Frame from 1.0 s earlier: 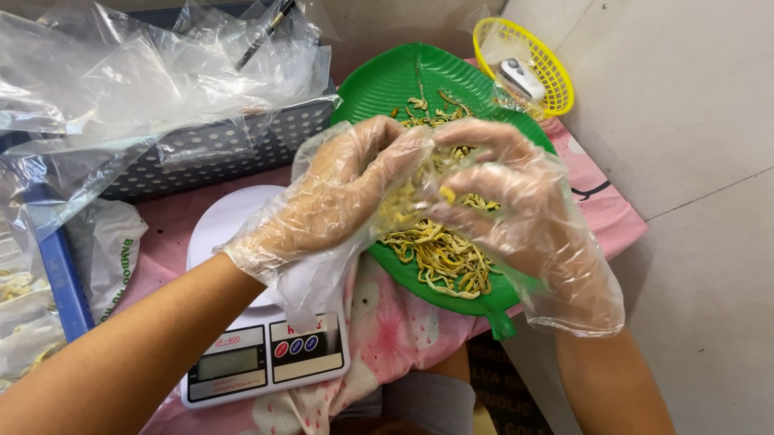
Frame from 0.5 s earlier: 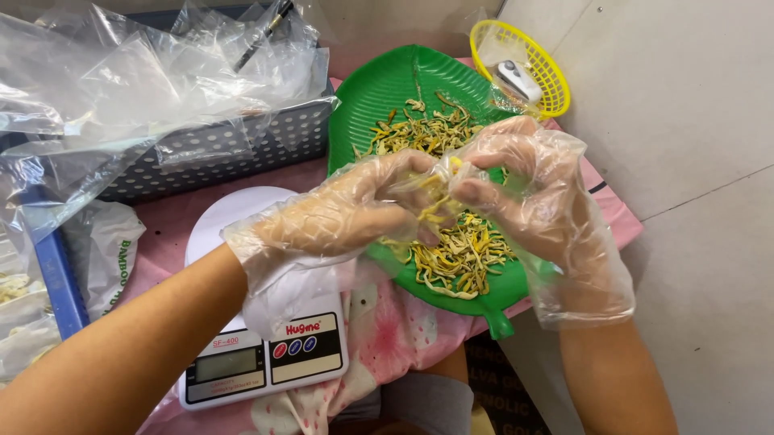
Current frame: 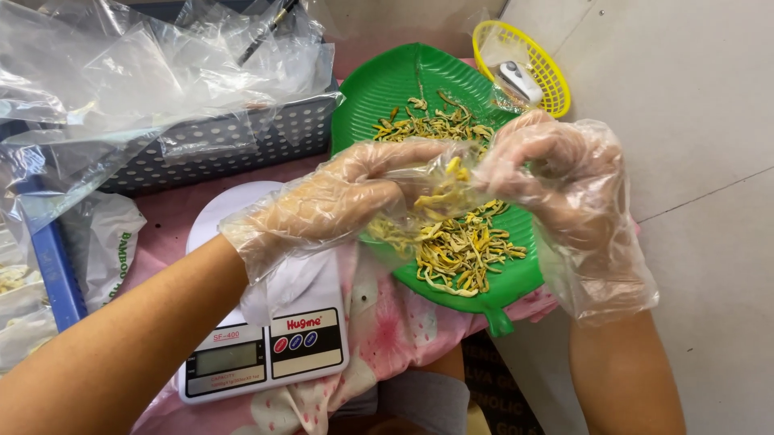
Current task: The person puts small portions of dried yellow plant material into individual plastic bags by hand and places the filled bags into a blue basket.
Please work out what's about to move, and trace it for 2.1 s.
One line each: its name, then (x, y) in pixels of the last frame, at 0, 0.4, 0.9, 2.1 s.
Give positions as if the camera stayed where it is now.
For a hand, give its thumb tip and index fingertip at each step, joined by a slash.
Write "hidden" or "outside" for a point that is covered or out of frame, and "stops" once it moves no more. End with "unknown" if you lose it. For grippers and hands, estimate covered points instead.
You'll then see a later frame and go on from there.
small clear plastic bag with dried yellow plant material: (426, 202) (417, 218) (437, 197) (448, 196)
left hand: (394, 195)/(463, 152) (414, 193)/(454, 152) (453, 236)/(467, 196) (453, 220)/(470, 216)
right hand: (479, 175)/(496, 185) (452, 208)/(451, 184) (461, 170)/(468, 178) (468, 149)/(491, 123)

